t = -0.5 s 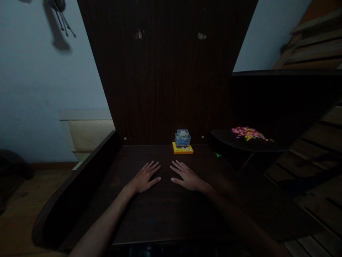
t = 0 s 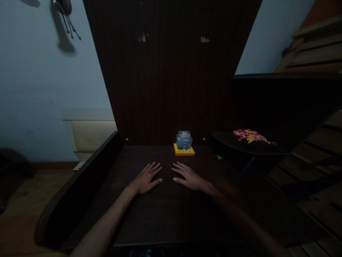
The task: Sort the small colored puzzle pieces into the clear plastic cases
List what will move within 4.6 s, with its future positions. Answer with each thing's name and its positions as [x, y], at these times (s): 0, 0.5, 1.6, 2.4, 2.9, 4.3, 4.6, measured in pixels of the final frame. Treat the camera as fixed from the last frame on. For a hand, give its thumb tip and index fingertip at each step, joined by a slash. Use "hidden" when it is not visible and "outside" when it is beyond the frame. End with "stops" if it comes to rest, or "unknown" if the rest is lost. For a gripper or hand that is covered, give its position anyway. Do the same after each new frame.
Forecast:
small clear plastic case with white label: [184, 134] [184, 134] [156, 160] [150, 165] [149, 166] [155, 160] [149, 158]
right hand: [174, 180]/[171, 169] [185, 139]/[182, 132] [165, 162]/[156, 157] [159, 168]/[153, 162] [156, 167]/[153, 164] [156, 149]/[153, 147] [158, 146]/[155, 150]

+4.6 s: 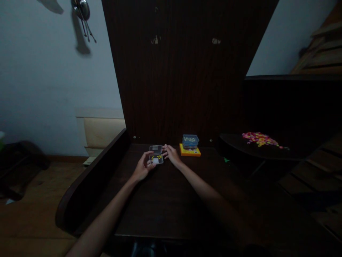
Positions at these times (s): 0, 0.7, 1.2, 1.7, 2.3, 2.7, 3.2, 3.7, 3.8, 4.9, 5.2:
small clear plastic case with white label: [156, 156] [139, 147] [143, 148] [136, 145] [126, 151] [124, 156] [126, 154] [124, 156] stops
clear plastic hinged case: [191, 139] [191, 139] [191, 139] [191, 139] [191, 139] [191, 139] [191, 139] [190, 139] [189, 140] [172, 150] [160, 162]
bunch of yellow puzzle pieces: [157, 158] hidden hidden [144, 156] stops
bunch of cream puzzle pieces: [190, 140] [190, 140] [190, 140] [190, 140] [190, 140] [190, 140] [190, 140] hidden hidden [173, 150] [160, 162]
left hand: [157, 165]/[153, 153] [138, 155]/[140, 145] [137, 157]/[143, 147] [135, 155]/[136, 144] [131, 157]/[124, 152] [130, 160]/[124, 165] [130, 159]/[124, 159] [143, 158]/[144, 151] [144, 157]/[145, 151] [166, 158]/[161, 144] [164, 166]/[160, 154]
right hand: [164, 145]/[161, 149] [163, 152]/[160, 158] [163, 153]/[160, 159] [162, 153]/[159, 159] [162, 154]/[159, 160] [162, 155]/[159, 160] [161, 154]/[159, 160] [181, 144]/[179, 145] [185, 143]/[183, 142] [176, 154]/[171, 147] [167, 165]/[162, 161]

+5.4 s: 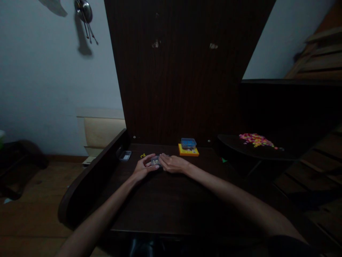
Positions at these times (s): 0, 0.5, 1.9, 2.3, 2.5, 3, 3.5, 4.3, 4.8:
clear plastic hinged case: [154, 163] [146, 163] [144, 153] [137, 149] [138, 149] [145, 149] [145, 149] [144, 145] [135, 142]
bunch of cream puzzle pieces: [155, 163] [146, 164] [143, 158] [135, 154] [137, 154] hidden hidden hidden hidden
left hand: [159, 167]/[156, 155] [149, 169]/[147, 157] [142, 164]/[135, 148] [135, 157]/[133, 144] [135, 157]/[135, 144] [137, 159]/[144, 148] [136, 159]/[144, 148] [137, 155]/[142, 145] [137, 147]/[133, 144]
right hand: [161, 166]/[157, 161] [151, 170]/[150, 161] [144, 140]/[145, 139] [149, 147]/[145, 148] [147, 151]/[143, 149] [140, 155]/[141, 151] [142, 154]/[142, 151] [145, 150]/[141, 151] [138, 160]/[137, 159]

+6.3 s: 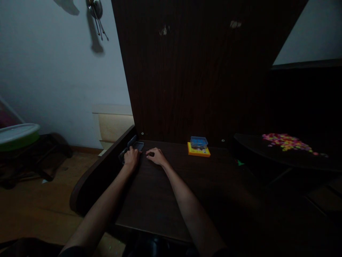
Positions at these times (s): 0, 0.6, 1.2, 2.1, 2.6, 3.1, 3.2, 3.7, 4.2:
clear plastic hinged case: [199, 141] [199, 141] [197, 142] [182, 146] [160, 157] [151, 150] [149, 149] [149, 147] [152, 148]
bunch of blue puzzle pieces: [199, 141] [199, 141] [197, 143] [182, 147] [160, 158] [151, 155] [149, 155] [146, 153] [152, 152]
left hand: [140, 151]/[136, 154] [140, 151]/[135, 152] [155, 157]/[151, 149] [168, 157]/[162, 142] [166, 162]/[163, 150] [151, 159]/[144, 144] [150, 160]/[143, 145] [145, 158]/[148, 143] [147, 159]/[152, 147]
right hand: [147, 157]/[145, 155] [170, 150]/[163, 147] [199, 148]/[194, 139] [183, 151]/[179, 142] [167, 162]/[164, 153] [157, 140]/[155, 138] [155, 137]/[155, 137] [148, 151]/[151, 144] [151, 153]/[151, 147]

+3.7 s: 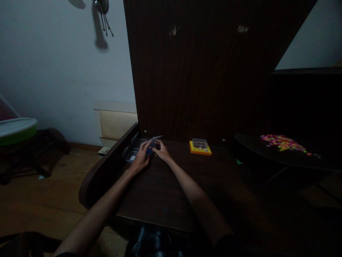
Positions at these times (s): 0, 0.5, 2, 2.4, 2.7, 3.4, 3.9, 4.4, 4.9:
clear plastic hinged case: [153, 144] [156, 146] [157, 137] [161, 137] [161, 136] [159, 136] stops
clear plastic hinged case: [200, 143] [200, 143] [200, 143] [200, 143] [200, 143] [200, 143] [199, 143] [196, 143] [169, 152]
left hand: [149, 155]/[152, 141] [150, 156]/[156, 144] [147, 144]/[151, 135] [154, 144]/[153, 143] [155, 144]/[154, 144] [153, 143]/[154, 144] [150, 144]/[153, 140] [163, 159]/[157, 149] [170, 160]/[164, 143]
right hand: [151, 149]/[154, 141] [154, 151]/[153, 145] [155, 148]/[149, 150] [146, 159]/[145, 156] [149, 155]/[150, 149] [164, 151]/[160, 151] [199, 148]/[196, 140] [195, 147]/[193, 140] [172, 157]/[166, 148]

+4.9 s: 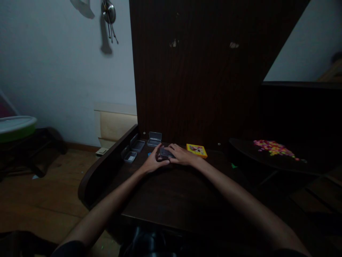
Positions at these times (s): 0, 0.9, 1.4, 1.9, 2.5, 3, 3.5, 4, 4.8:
clear plastic hinged case: [166, 153] [147, 152] [148, 147] [148, 144] [152, 147] [152, 148] [152, 149] [151, 148] [163, 139]
left hand: [167, 161]/[161, 144] [152, 155]/[147, 147] [149, 154]/[144, 141] unknown
right hand: [169, 159]/[163, 150] [150, 159]/[148, 152] [151, 143]/[150, 141] [151, 141]/[154, 142] [146, 152]/[152, 143] [149, 150]/[150, 146] [149, 151]/[149, 148] [150, 149]/[148, 148] [164, 150]/[162, 148]

